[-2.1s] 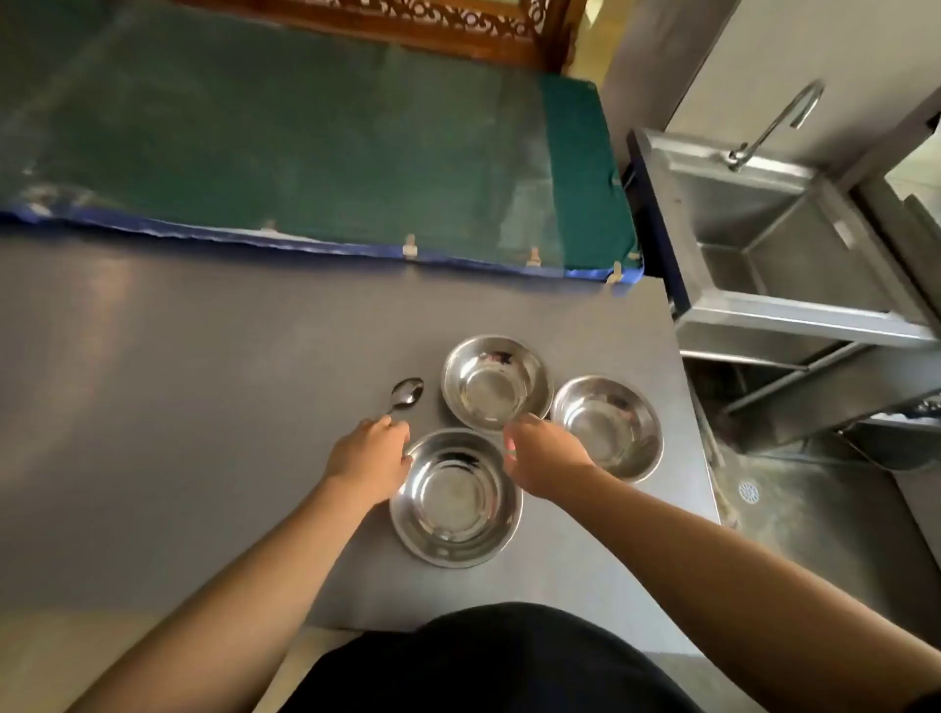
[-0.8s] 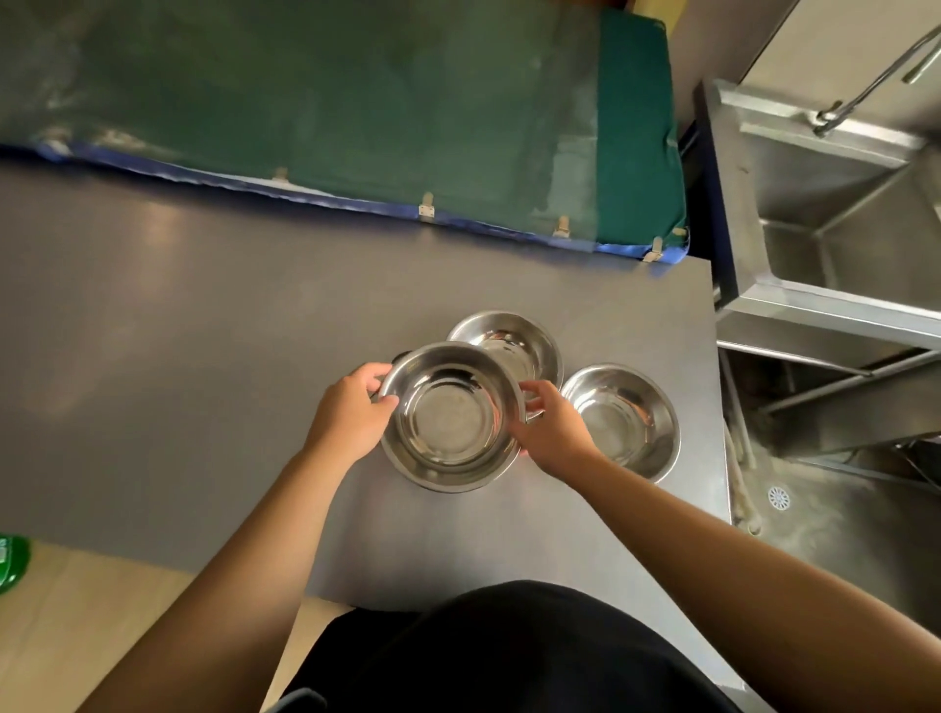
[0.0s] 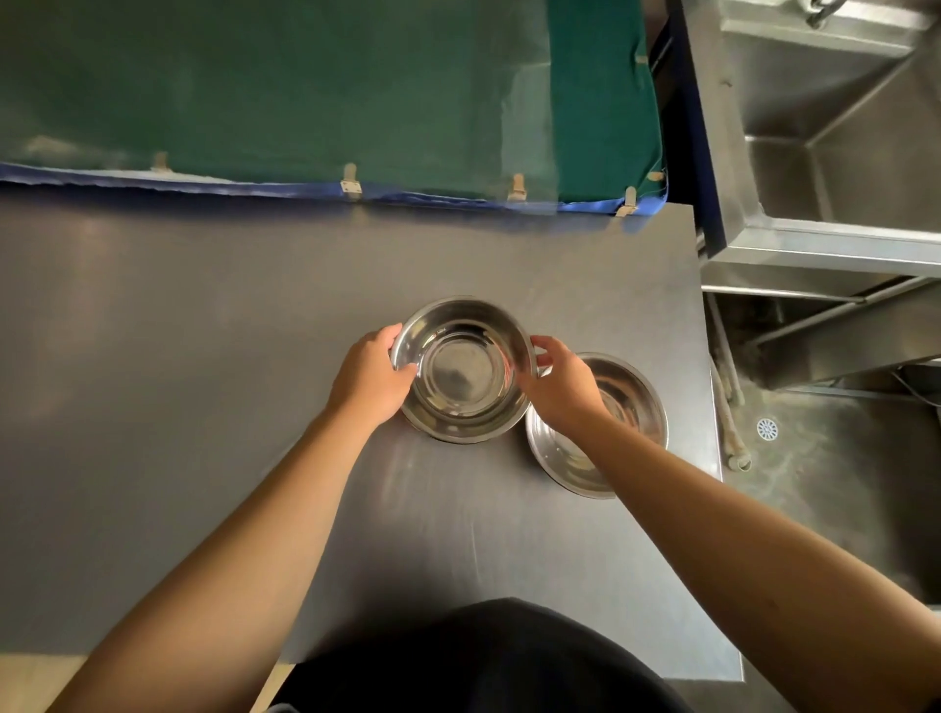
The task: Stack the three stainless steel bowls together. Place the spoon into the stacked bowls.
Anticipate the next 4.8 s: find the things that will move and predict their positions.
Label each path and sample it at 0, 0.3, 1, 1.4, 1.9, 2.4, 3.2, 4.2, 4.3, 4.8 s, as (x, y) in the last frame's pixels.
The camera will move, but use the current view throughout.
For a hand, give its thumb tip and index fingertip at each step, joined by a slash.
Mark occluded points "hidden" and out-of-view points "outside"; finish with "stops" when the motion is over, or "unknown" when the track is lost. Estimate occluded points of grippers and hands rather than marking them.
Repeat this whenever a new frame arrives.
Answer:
stainless steel bowl: (463, 369) (462, 370) (447, 389) (436, 406) (557, 410) (620, 435) (585, 432) (450, 477) (446, 479) (432, 484)
stainless steel bowl: hidden hidden hidden (437, 406) (546, 406) hidden hidden hidden hidden hidden
stainless steel bowl: (603, 422) (603, 422) (603, 422) (603, 422) (603, 422) (603, 422) (583, 438) hidden hidden hidden
metal spoon: (315, 431) (315, 431) (315, 431) (315, 431) (315, 431) (315, 431) (315, 431) (323, 427) (322, 427) (299, 462)
left hand: (413, 366)/(399, 327) (413, 370)/(397, 332) (403, 391)/(400, 394) (385, 401)/(389, 395) (506, 392)/(499, 376) (570, 431)/(554, 404) (514, 444)/(505, 415) (306, 449)/(305, 443) (303, 450)/(305, 445) (285, 474)/(287, 474)
right hand: (516, 360)/(528, 338) (521, 363)/(525, 338) (518, 395)/(515, 380) (502, 406)/(509, 375) (619, 424)/(626, 386) (676, 453)/(674, 430) (642, 462)/(648, 430) (512, 503)/(522, 464) (507, 504)/(519, 465) (492, 502)/(506, 465)

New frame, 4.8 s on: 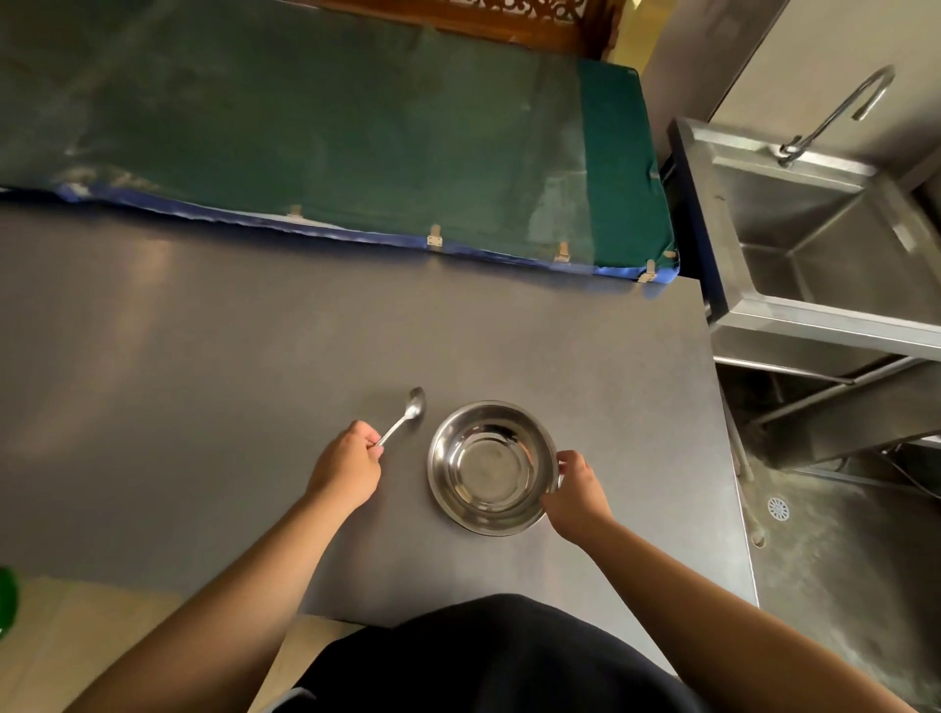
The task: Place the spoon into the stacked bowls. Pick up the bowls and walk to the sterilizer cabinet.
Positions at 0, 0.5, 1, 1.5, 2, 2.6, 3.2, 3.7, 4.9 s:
stainless steel bowl: (493, 468) (474, 463) (472, 465) (472, 465) (472, 465) (480, 462) (734, 577) outside hidden
metal spoon: (391, 431) (432, 445) (455, 478) (459, 478) (458, 471) (457, 477) (743, 642) outside hidden
left hand: (370, 447)/(373, 446) (404, 466)/(416, 455) (425, 484)/(436, 477) (430, 481)/(434, 478) (446, 451)/(417, 407) (428, 429)/(439, 422) (650, 523)/(671, 515) outside unknown
right hand: (542, 490)/(553, 462) (525, 485)/(537, 456) (519, 502)/(532, 464) (518, 509)/(536, 473) (515, 503)/(534, 471) (536, 513)/(544, 480) (842, 655)/(833, 593) outside unknown

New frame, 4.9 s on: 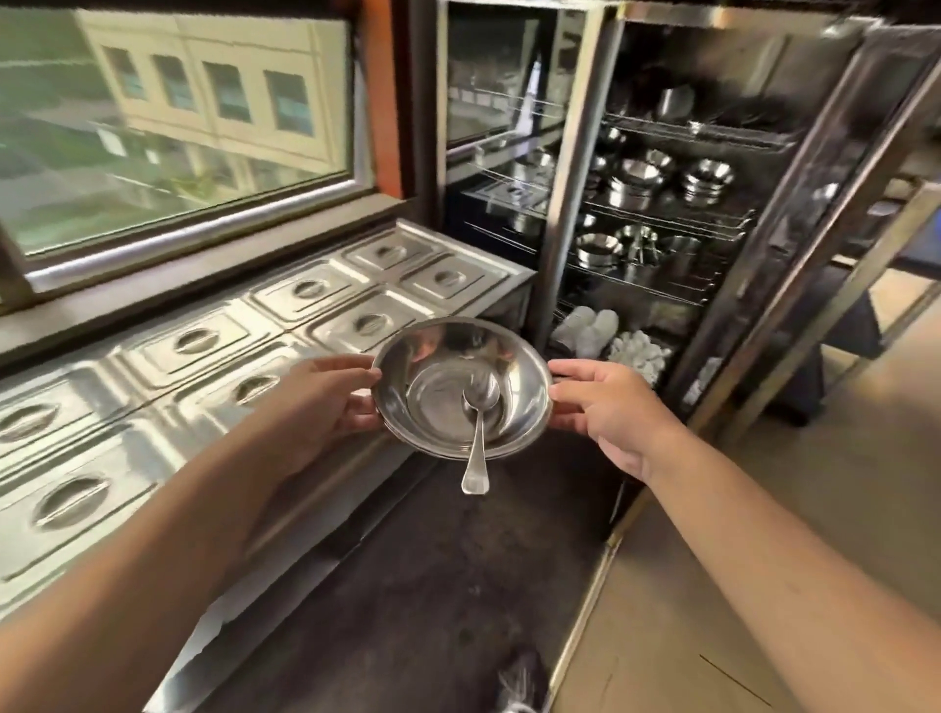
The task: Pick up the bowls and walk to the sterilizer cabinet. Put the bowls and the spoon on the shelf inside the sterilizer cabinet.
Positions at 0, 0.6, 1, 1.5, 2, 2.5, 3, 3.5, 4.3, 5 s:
stainless steel bowl: (460, 387) (568, 260) (604, 234) (647, 198) (676, 192) (699, 190) (713, 203) (714, 213) stops
metal spoon: (479, 428) (577, 284) (610, 252) (646, 211) (673, 203) (698, 198) (711, 210) (713, 220) (708, 214) (691, 220)
left hand: (377, 384)/(386, 371) (516, 250)/(522, 245) (562, 221)/(568, 221) (612, 180)/(618, 178) (645, 176)/(649, 175) (673, 180)/(675, 182) (689, 193)/(686, 195) (695, 203)/(690, 207) (690, 204)/(686, 201) (651, 229)/(657, 216)
right hand: (547, 396)/(542, 372) (624, 266)/(622, 255) (653, 239)/(654, 228) (683, 201)/(692, 200) (707, 196)/(717, 195) (728, 197)/(728, 177) (737, 201)/(734, 206) (737, 215)/(736, 216) (730, 214)/(740, 204) (705, 221)/(691, 221)

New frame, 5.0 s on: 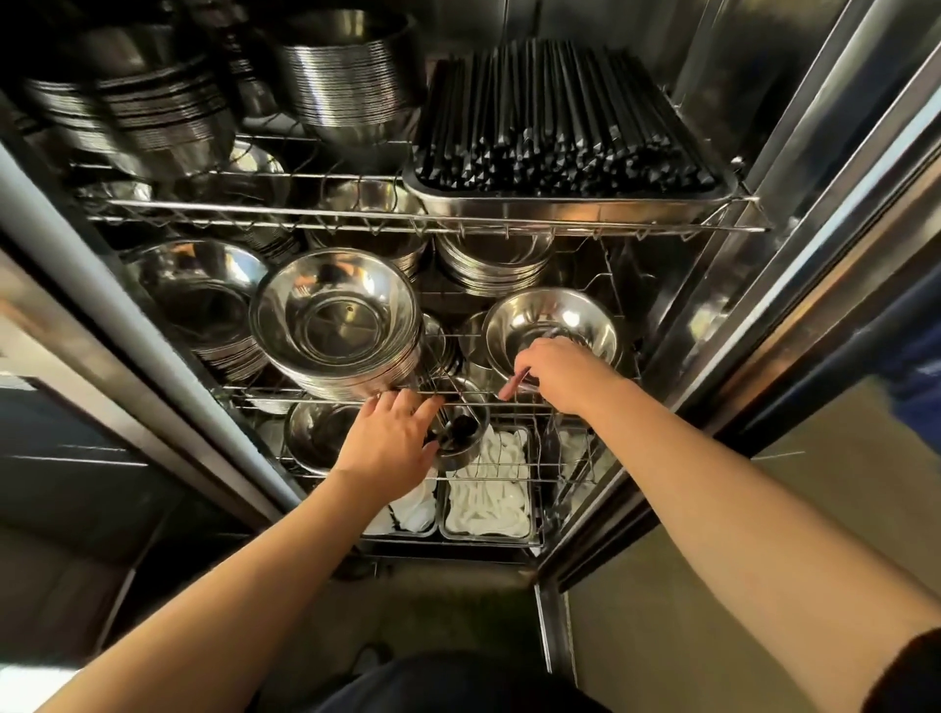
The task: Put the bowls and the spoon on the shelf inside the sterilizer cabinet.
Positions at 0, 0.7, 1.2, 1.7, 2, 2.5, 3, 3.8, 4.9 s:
stainless steel bowl: (550, 337) (550, 337) (550, 337) (550, 337) (550, 337) (550, 337) (544, 337) (503, 347) (488, 347)
metal spoon: (516, 379) (488, 441) (446, 440) (443, 451) (445, 440) hidden hidden hidden hidden
left hand: (439, 441)/(438, 390) (422, 452)/(434, 390) (411, 448)/(433, 390) (411, 451)/(434, 390) (418, 452)/(434, 390) (450, 428)/(440, 396) (535, 391)/(500, 324) (489, 397)/(452, 341) (451, 437)/(423, 378)
right hand: (547, 378)/(515, 380) (501, 461)/(497, 444) (467, 446)/(450, 438) (453, 459)/(454, 451) (460, 469)/(456, 439) (529, 420)/(527, 413) (565, 352)/(608, 315) (518, 386)/(560, 335) (478, 410)/(526, 321)

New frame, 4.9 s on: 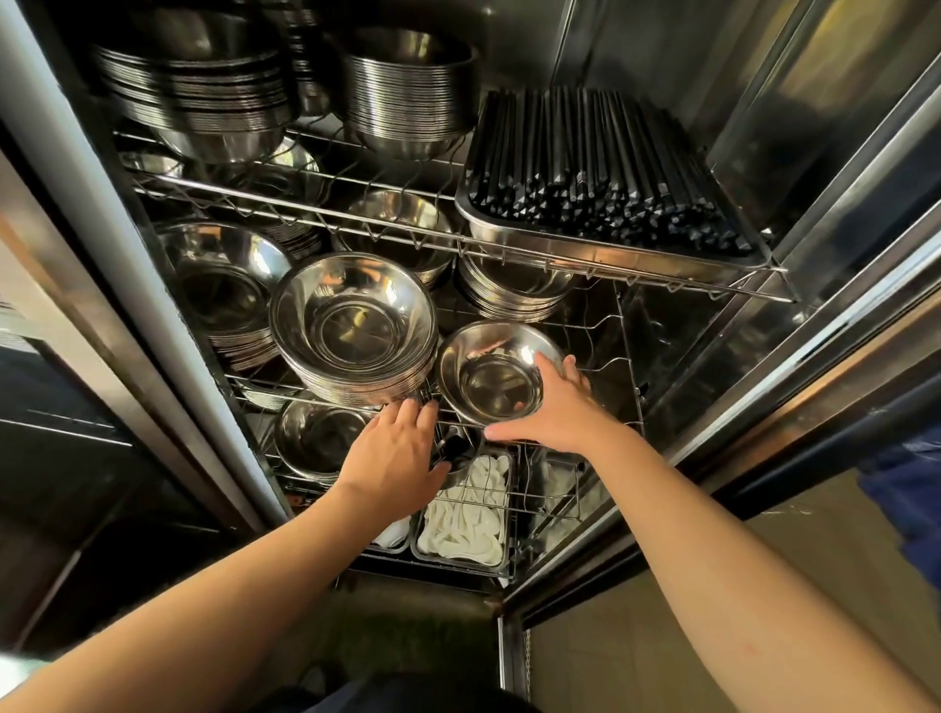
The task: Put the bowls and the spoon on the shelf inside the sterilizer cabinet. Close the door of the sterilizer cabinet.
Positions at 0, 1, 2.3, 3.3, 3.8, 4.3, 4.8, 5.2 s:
glass cabinet door with metal frame and handle: (823, 537) (823, 537) (823, 537) hidden hidden hidden outside (373, 437)
left hand: (453, 458)/(431, 395) (485, 452)/(458, 381) unknown
right hand: (484, 435)/(539, 351) (524, 385)/(547, 347) unknown

